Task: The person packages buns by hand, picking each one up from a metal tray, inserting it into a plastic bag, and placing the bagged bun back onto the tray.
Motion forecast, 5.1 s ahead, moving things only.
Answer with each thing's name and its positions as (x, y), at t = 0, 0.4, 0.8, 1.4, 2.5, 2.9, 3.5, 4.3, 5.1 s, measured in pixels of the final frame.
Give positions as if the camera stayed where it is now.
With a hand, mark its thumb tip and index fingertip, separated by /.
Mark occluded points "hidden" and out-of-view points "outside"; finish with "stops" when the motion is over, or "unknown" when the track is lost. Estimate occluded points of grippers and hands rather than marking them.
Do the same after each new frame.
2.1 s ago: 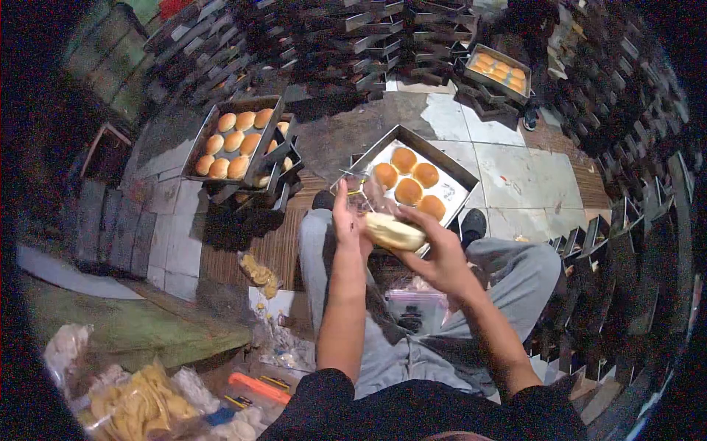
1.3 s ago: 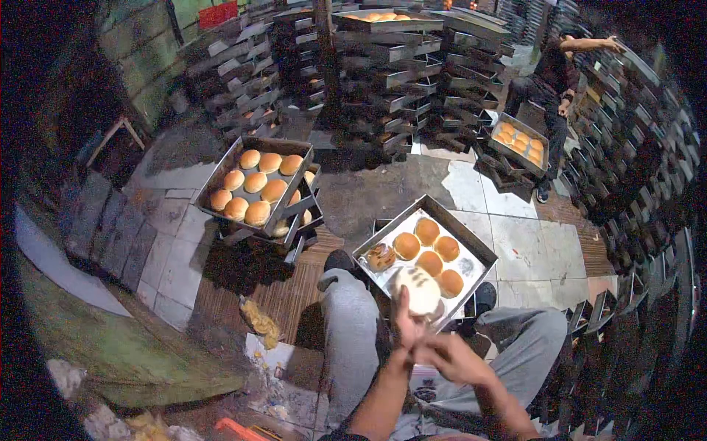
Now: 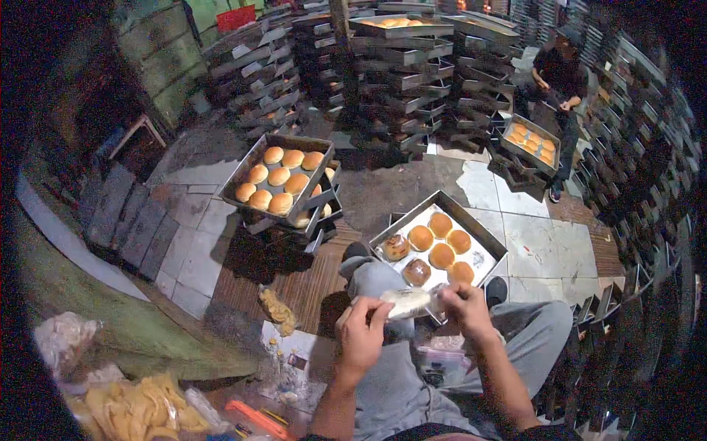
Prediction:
round golden bun: (405, 302) (404, 319) (390, 318) (462, 273) (477, 254) stops
round golden bun: (461, 273) (461, 273) (461, 273) (461, 273) (461, 273) (461, 273) (461, 273) (457, 276) (464, 294)
clear printed plastic bag: (408, 302) (404, 317) (390, 318) (462, 273) (477, 254) stops
clear printed plastic bag: hidden hidden hidden hidden (440, 357) (464, 334) (456, 265) (383, 242) (441, 259)
left hand: (387, 304)/(382, 303) (385, 287)/(377, 290) (395, 330)/(384, 323) (436, 262)/(436, 254) (442, 362)/(439, 347) (461, 330)/(467, 318) (469, 251)/(458, 245) (382, 223)/(383, 221) (436, 252)/(454, 249)
right hand: (442, 294)/(441, 298) (425, 278)/(427, 286) (414, 308)/(406, 315) (473, 268)/(467, 274) (444, 379)/(442, 366) (494, 352)/(494, 338) (444, 315)/(468, 279) (463, 266)/(463, 273) (469, 328)/(472, 301)

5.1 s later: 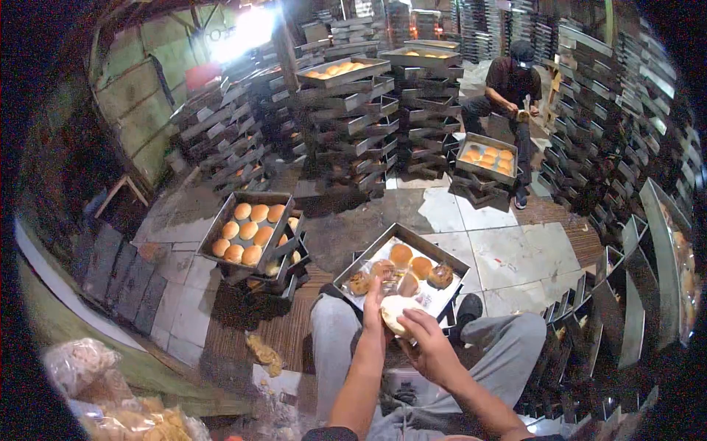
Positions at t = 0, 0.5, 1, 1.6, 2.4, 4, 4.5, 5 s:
round golden bun: (400, 314) (395, 311) (370, 318) (365, 350) (356, 339) (429, 301) stops
clear printed plastic bag: (391, 287) (406, 313) (376, 322) (362, 353) (361, 337) (429, 301) stops
left hand: (373, 281)/(392, 276) (374, 309)/(395, 303) (342, 310)/(366, 301) (340, 344)/(338, 342) (317, 298)/(311, 304) unknown
right hand: (407, 345)/(402, 320) (388, 345)/(382, 328) (395, 335)/(394, 322) (392, 333)/(391, 324) (351, 293)/(354, 297) unknown

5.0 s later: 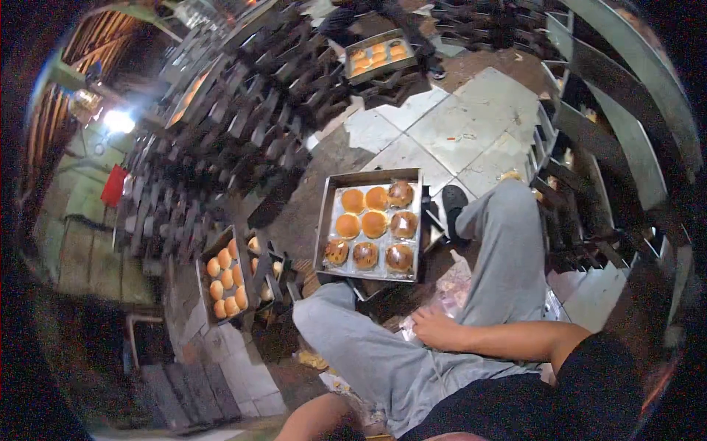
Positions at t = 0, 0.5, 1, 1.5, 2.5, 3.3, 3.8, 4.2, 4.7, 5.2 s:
round golden bun: (347, 226) (347, 226) (347, 226) (347, 226) (347, 226) (355, 229) (375, 242) (315, 293) (334, 267) (321, 300)
clear printed plastic bag: hidden hidden hidden hidden (399, 235) (300, 270) (304, 256) (314, 257) (352, 262) (335, 299)
left hand: outside (223, 397)/(195, 373) (256, 323)/(230, 291) (373, 339)/(340, 327) (368, 283)/(342, 256) (249, 260)/(256, 256) (247, 269)/(256, 257) (268, 286)/(285, 264) (304, 284)/(319, 259) (286, 319)/(302, 292)
right hand: (421, 336)/(418, 330) (413, 331)/(406, 323) (416, 332)/(406, 323) (419, 337)/(411, 331) (373, 307)/(347, 256) (343, 227)/(337, 224) (368, 240)/(366, 236) (335, 310)/(306, 298) (340, 302)/(330, 291) (337, 307)/(330, 298)

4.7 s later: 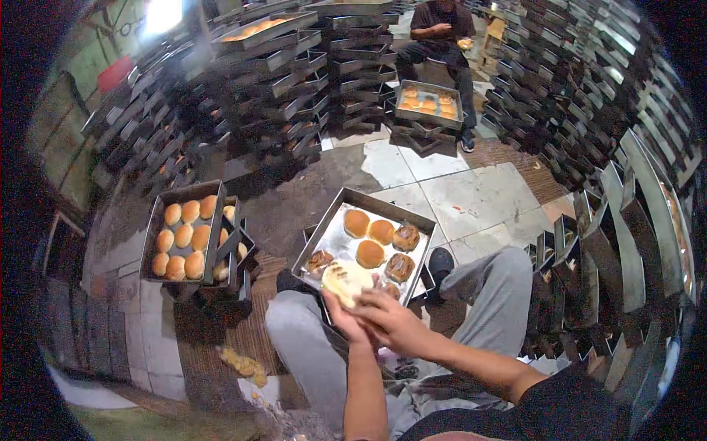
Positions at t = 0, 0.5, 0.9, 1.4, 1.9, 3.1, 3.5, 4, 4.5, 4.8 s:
round golden bun: (348, 283) (331, 315) (317, 349) (345, 347) (330, 354) (341, 241) stops
clear printed plastic bag: (348, 283) (325, 316) (305, 346) (336, 344) (322, 349) (341, 241) stops
clear printed plastic bag: hidden hidden hidden hidden hidden hidden hidden (397, 353) (417, 341) (403, 352)
left hand: (323, 292)/(343, 270) (307, 329)/(327, 301) (309, 356)/(304, 351) (310, 342)/(308, 351) (292, 337)/(290, 345) (357, 303)/(348, 293) (382, 325)/(373, 317) (398, 351)/(388, 341) (400, 341)/(402, 335) (390, 349)/(393, 341)
right hand: (366, 326)/(359, 310) (383, 332)/(377, 320) (365, 347)/(359, 336) (364, 308)/(359, 309) (338, 309)/(337, 309) (354, 249)/(356, 249) (403, 364)/(400, 358) (418, 359)/(414, 351) (428, 371)/(420, 347) (417, 381)/(411, 346)

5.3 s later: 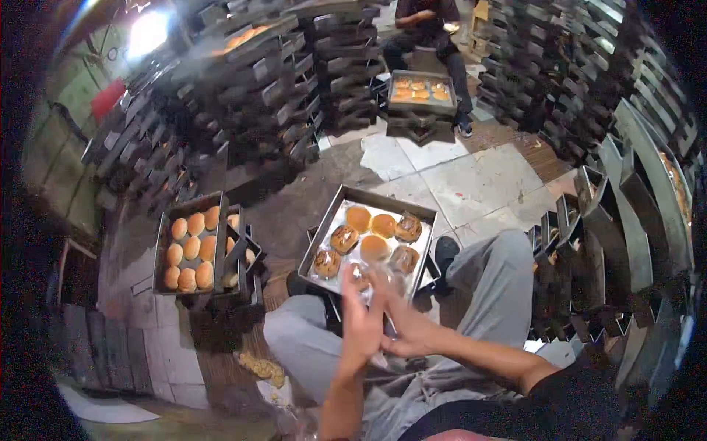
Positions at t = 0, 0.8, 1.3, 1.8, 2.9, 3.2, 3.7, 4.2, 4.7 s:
round golden bun: (374, 249) (379, 252) (372, 245) (343, 290) (342, 319) (337, 326) (371, 330) (350, 331) (378, 250)
clear printed plastic bag: (373, 283) (323, 294) (302, 280) (320, 258) (346, 316) (341, 322) (370, 319) (350, 330) (378, 250)
left hand: (381, 292)/(367, 271) (273, 258)/(284, 251) (268, 263)/(281, 252) (291, 266)/(317, 252) (321, 337)/(341, 325) (310, 341)/(300, 333) (304, 321)/(296, 328) (351, 365)/(334, 353) (325, 342)/(317, 332)
right hand: (374, 332)/(368, 287) (380, 236)/(388, 242) (377, 235)/(380, 235) (371, 316)/(353, 287) (371, 318)/(363, 312) (346, 323)/(341, 319) (339, 294)/(343, 295) (359, 313)/(348, 327) (396, 272)/(400, 272)

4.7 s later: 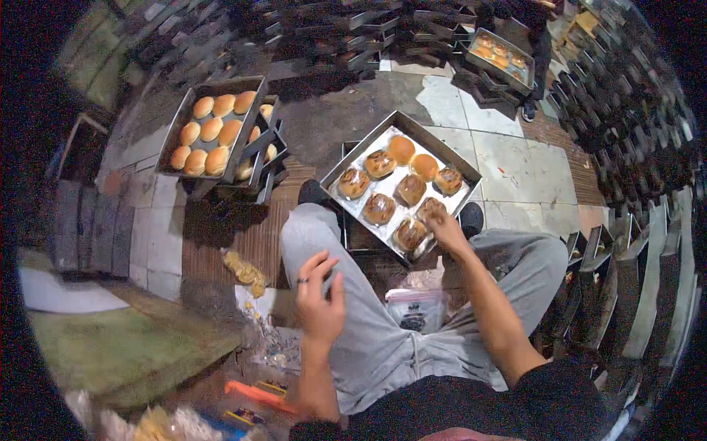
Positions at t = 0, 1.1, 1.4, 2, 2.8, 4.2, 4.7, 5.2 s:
round golden bun: (423, 166) (423, 166) (423, 166) (421, 169) (391, 242) (359, 211) (347, 278) (350, 257)
clear printed plastic bag: hidden (461, 270) (428, 222) (293, 185) (365, 196) (361, 217) (346, 280) (348, 256)
left hand: (341, 276)/(337, 262) (443, 290)/(462, 273) (411, 217)/(406, 205) (273, 187)/(287, 180) (338, 190)/(362, 182) (329, 221)/(362, 198) (328, 276)/(320, 270) (317, 246)/(306, 256)
right hand: (427, 221)/(430, 223) (442, 319)/(447, 274) (404, 287)/(418, 235) (420, 153)/(427, 152) (413, 274)/(413, 242) (431, 323)/(425, 317) (385, 274)/(377, 264) (376, 210)/(376, 215)

